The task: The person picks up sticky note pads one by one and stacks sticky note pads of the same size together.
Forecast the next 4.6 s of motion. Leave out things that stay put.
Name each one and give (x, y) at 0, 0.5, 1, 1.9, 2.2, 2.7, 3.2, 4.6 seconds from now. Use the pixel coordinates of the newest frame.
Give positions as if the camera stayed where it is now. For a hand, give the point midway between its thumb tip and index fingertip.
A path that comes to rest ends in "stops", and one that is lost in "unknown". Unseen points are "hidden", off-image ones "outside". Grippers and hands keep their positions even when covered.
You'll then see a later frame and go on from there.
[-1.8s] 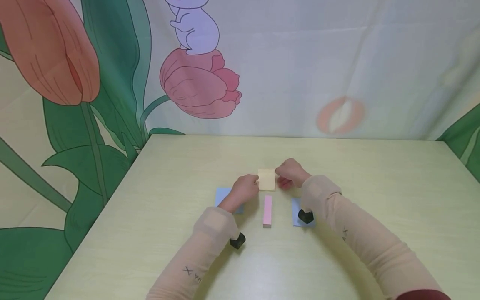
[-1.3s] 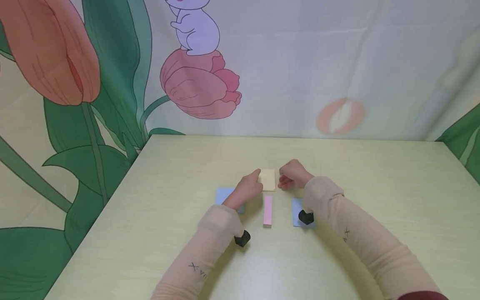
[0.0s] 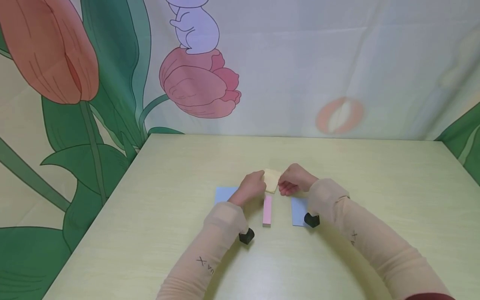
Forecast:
yellow sticky note pad: (271, 181) (270, 180) (270, 181) (270, 181) (269, 182) (269, 182) (269, 182) (293, 171)
left hand: (255, 175) (250, 182) (249, 182) (248, 176) (246, 174) (247, 175) (247, 175) (271, 183)
right hand: (269, 180) (270, 165) (271, 168) (272, 166) (268, 171) (269, 175) (268, 175) (292, 173)

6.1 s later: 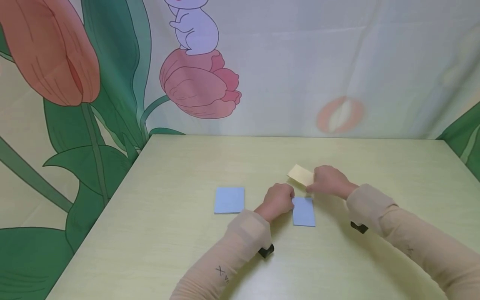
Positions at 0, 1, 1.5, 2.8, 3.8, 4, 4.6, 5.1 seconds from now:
yellow sticky note pad: (302, 176) (309, 183) (311, 193) (312, 201) (306, 209) stops
right hand: (300, 183) (306, 182) (307, 186) (303, 185) (293, 192) (292, 193) (296, 189) (301, 190)

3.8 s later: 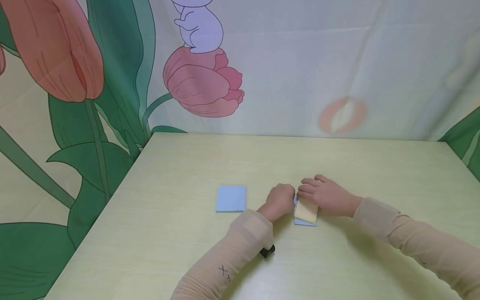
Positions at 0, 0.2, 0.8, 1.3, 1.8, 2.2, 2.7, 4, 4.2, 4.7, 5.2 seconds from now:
right hand: (294, 191) (293, 192) (298, 188) (302, 189) (300, 193) (300, 193) (299, 193) (301, 195) (302, 200) stops

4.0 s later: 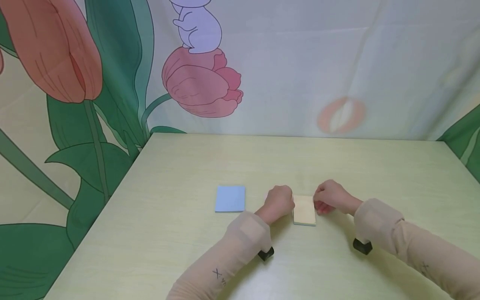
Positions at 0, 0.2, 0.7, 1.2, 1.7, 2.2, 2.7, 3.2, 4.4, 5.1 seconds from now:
left hand: (277, 198) (278, 201) (279, 202) (278, 202) (284, 206) (287, 213) (289, 211) (290, 210) (284, 210) (275, 212)
right hand: (300, 195) (301, 200) (300, 204) (300, 203) (298, 185) (288, 186) (287, 188) (287, 188) (292, 183) (304, 180)

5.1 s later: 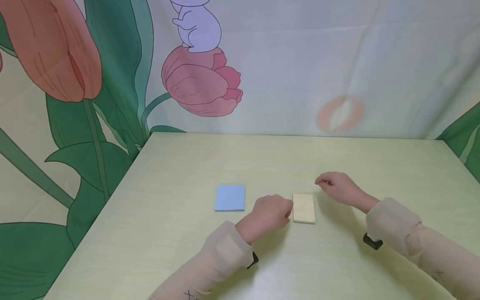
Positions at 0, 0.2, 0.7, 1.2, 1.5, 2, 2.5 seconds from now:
left hand: (275, 211) (275, 212) (275, 209) (280, 189) (283, 193) (282, 197) (282, 198)
right hand: (304, 179) (306, 179) (306, 181) (301, 187) stops

